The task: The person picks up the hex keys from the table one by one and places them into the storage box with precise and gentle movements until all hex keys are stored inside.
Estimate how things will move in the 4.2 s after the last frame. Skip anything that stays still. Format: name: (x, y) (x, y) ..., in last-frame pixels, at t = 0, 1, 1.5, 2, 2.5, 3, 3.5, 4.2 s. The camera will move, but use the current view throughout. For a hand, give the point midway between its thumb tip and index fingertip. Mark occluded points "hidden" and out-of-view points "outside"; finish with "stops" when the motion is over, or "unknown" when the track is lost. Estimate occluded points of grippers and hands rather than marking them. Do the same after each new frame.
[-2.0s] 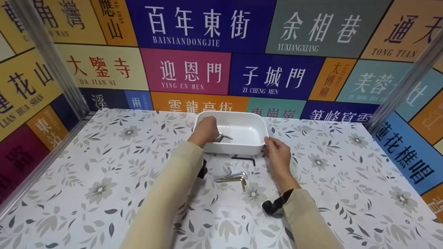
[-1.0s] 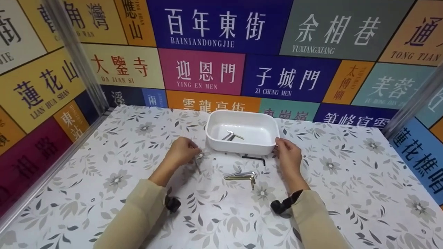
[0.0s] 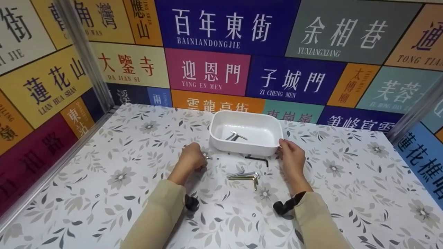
small silver hex key: (206, 158) (206, 155) (217, 140) (227, 127) (230, 131) hidden hidden (227, 136)
left hand: (206, 161) (210, 154) (219, 144) (228, 131) (230, 128) (230, 125) (231, 126) (236, 120)

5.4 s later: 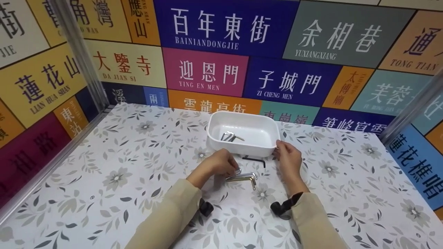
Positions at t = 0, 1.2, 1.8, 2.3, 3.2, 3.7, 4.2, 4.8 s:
silver hex key: (235, 173) (237, 169) (238, 164) (239, 148) (248, 133) (248, 139) stops
left hand: (239, 168) (235, 169) (238, 169) (242, 148) (249, 136) (251, 138) (249, 137) (254, 124)

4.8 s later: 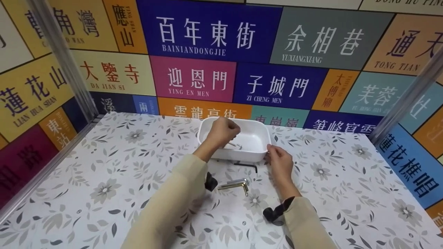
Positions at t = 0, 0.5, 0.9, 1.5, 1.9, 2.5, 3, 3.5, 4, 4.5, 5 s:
long silver hex key: (236, 181) (236, 181) (236, 181) (236, 181) (240, 180) (242, 177) (242, 176) (239, 159) (225, 135) (219, 137) hidden
left hand: (244, 129) (243, 157) (240, 171) (242, 174) (240, 175) (238, 176) (240, 175) (239, 159) (226, 136) (218, 130) (219, 130)

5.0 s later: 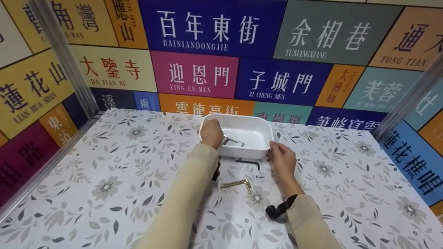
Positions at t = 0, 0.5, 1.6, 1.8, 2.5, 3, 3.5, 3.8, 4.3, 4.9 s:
gold hex key: (236, 182) (236, 182) (236, 182) (236, 182) (236, 182) (239, 180) (240, 179) (239, 179) (242, 161) (236, 127)
left hand: (221, 127) (221, 126) (239, 167) (240, 170) (242, 175) (240, 175) (240, 176) (240, 174) (244, 158) (241, 125)

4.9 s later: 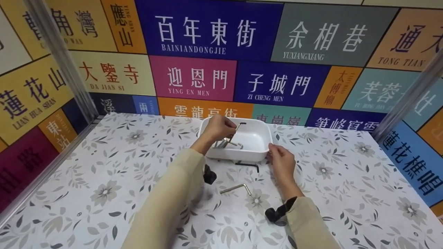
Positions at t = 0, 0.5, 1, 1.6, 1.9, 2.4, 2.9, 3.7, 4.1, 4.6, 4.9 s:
pale gold hex key: (234, 187) (234, 187) (234, 187) (234, 187) (234, 187) (234, 187) (238, 187) (237, 188) (237, 188) (239, 160) (237, 143)
left hand: (240, 128) (242, 125) (240, 131) (244, 125) (241, 131) (241, 171) (240, 185) (236, 186) (236, 185) (238, 158) (237, 141)

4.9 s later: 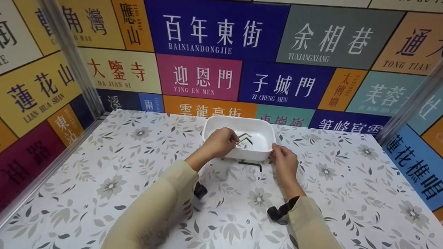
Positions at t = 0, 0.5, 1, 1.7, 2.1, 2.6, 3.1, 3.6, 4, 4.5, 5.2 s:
pale gold hex key: (241, 140) (242, 130) (250, 134) (253, 141) stops
left hand: (240, 140) (242, 128) (250, 132) (254, 139) (254, 129) (263, 140) (261, 163) (256, 165) (259, 165) (256, 167) (252, 166)

